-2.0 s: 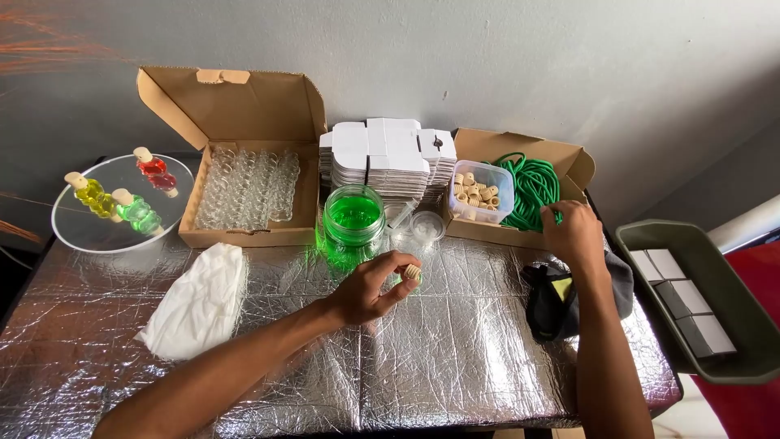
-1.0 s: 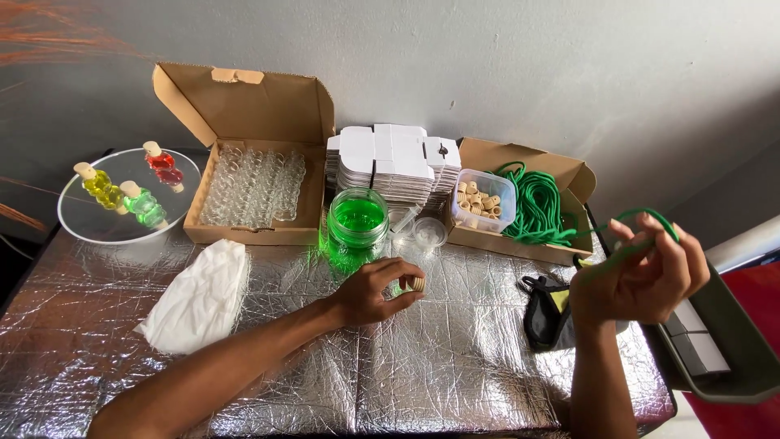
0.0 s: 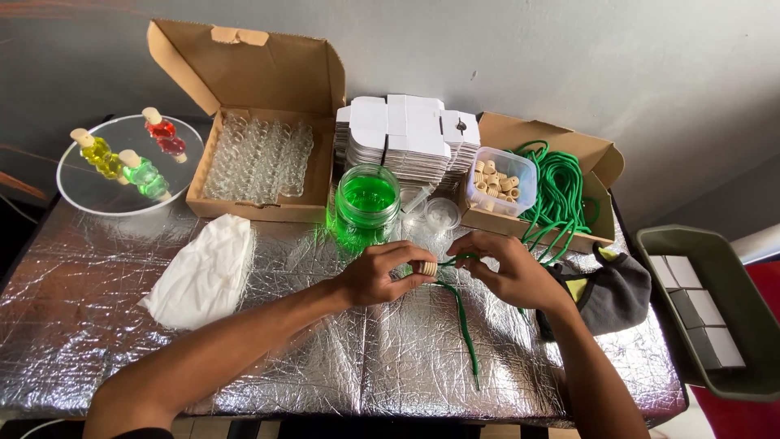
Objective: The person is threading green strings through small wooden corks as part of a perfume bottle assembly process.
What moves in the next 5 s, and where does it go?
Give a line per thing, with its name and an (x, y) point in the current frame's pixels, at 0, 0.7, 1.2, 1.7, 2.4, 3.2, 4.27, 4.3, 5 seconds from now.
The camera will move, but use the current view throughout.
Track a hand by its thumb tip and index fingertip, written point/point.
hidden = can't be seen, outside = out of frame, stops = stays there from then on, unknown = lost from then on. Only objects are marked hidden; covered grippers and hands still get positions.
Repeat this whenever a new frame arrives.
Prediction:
small perfume bottle with wooden cork: (418, 268) (423, 281) (423, 291) (423, 284) (424, 273) (415, 263) stops
green string: (457, 296) (461, 302) (459, 305) (456, 306) (433, 304) (421, 307) stops
left hand: (429, 279)/(436, 262) (430, 292)/(438, 276) (430, 305)/(437, 293) (430, 295)/(434, 282) (425, 285)/(430, 274) (424, 272)/(431, 260) (427, 273)/(434, 258) (426, 270)/(435, 255) (424, 262)/(435, 249)
right hand: (466, 259)/(449, 249) (454, 263)/(453, 253) (439, 275)/(436, 269) (460, 256)/(451, 258) (440, 276)/(434, 268) (430, 276)/(427, 267) (430, 270)/(430, 260) (432, 268)/(432, 259) (443, 258)/(436, 257)

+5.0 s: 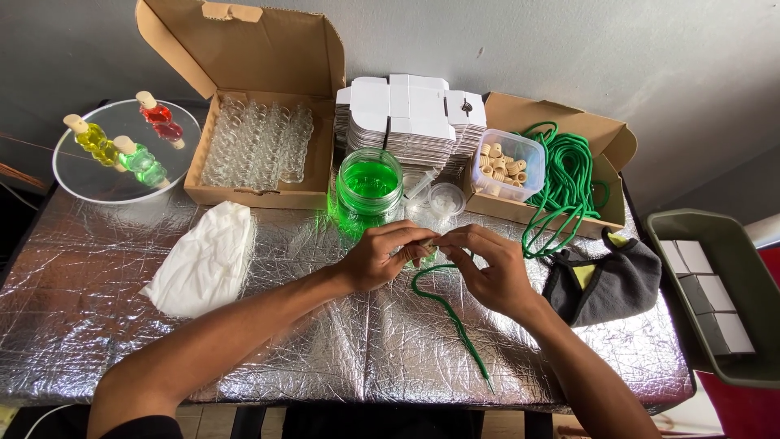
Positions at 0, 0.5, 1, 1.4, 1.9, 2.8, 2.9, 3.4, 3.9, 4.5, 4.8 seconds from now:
green string: (423, 293) (423, 291) (416, 296) (412, 300) (406, 305) (399, 311) (399, 311) (408, 303) (413, 299) (408, 306) (408, 305)
left hand: (425, 249)/(437, 236) (428, 254)/(435, 243) (432, 274)/(435, 253) (428, 265)/(427, 242) (427, 253)/(430, 241) (428, 253)/(429, 236) (429, 255)/(430, 237) (423, 252)/(429, 237) (423, 251)/(429, 238) (426, 256)/(432, 240) (423, 256)/(427, 250)
right hand: (445, 245)/(437, 244) (440, 253)/(434, 253) (440, 251)/(436, 248) (438, 252)/(429, 249) (433, 259)/(429, 240) (434, 257)/(435, 235) (436, 251)/(437, 241) (442, 249)/(435, 247) (439, 250)/(437, 238) (445, 255)/(435, 251) (446, 252)/(440, 248)

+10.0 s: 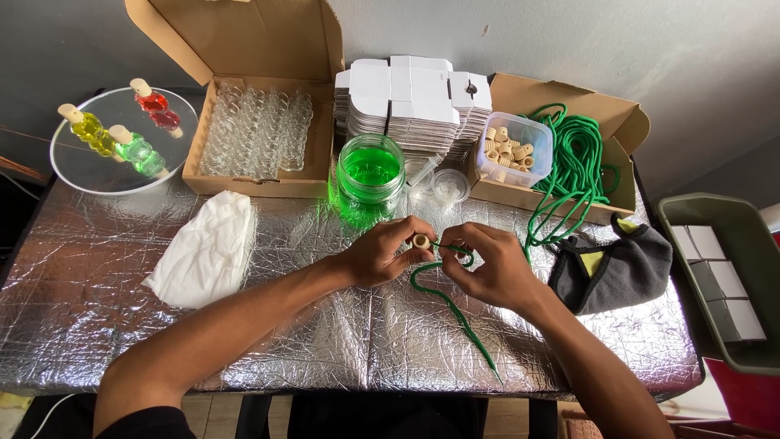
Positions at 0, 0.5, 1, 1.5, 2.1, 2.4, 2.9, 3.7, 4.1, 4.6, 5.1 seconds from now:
green string: (417, 288) (417, 288) (413, 292) (410, 295) (405, 301) (397, 317) (397, 317) (402, 305) stops

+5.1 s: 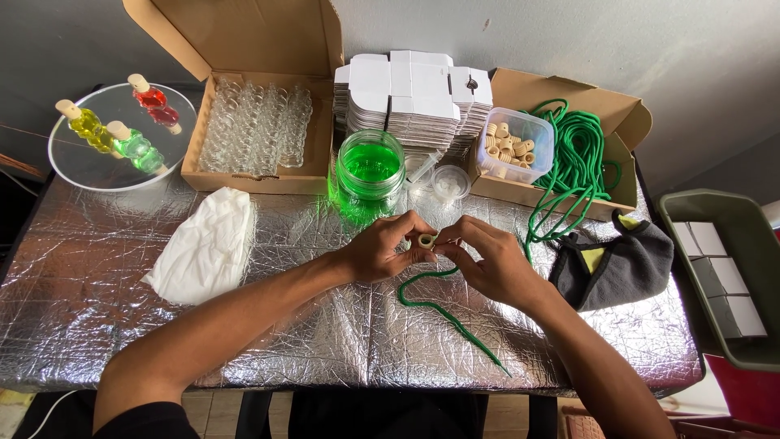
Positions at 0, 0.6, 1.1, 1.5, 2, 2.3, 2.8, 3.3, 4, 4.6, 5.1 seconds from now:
green string: (403, 301) (402, 303) (402, 303) (402, 303) (405, 299) (408, 306) (412, 321) stops

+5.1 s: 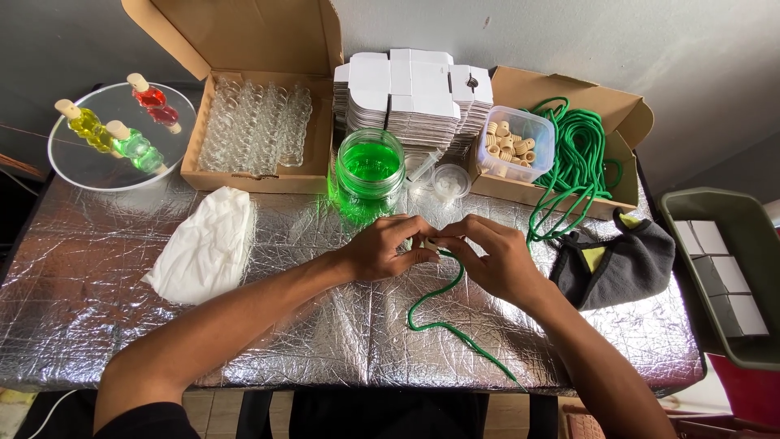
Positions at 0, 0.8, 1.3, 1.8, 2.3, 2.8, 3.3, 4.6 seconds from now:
small perfume bottle with wooden cork: (427, 243) (422, 227) (424, 235) stops
green string: (411, 324) (408, 321) (407, 325) (410, 319) (414, 313) (410, 322) (411, 322) (436, 327)
left hand: (437, 256)/(435, 242) (432, 239)/(429, 220) (435, 247)/(432, 229) (435, 250)/(432, 232) (437, 248)/(436, 230) (433, 247)/(435, 233) (435, 243)/(434, 233) (436, 253)/(435, 233)
right hand: (443, 241)/(440, 239) (451, 299)/(444, 292) (444, 245)/(439, 239) (441, 243)/(442, 237) (443, 239)/(443, 236) (437, 246)/(442, 241) (445, 252)/(443, 247) (444, 240)/(442, 238)

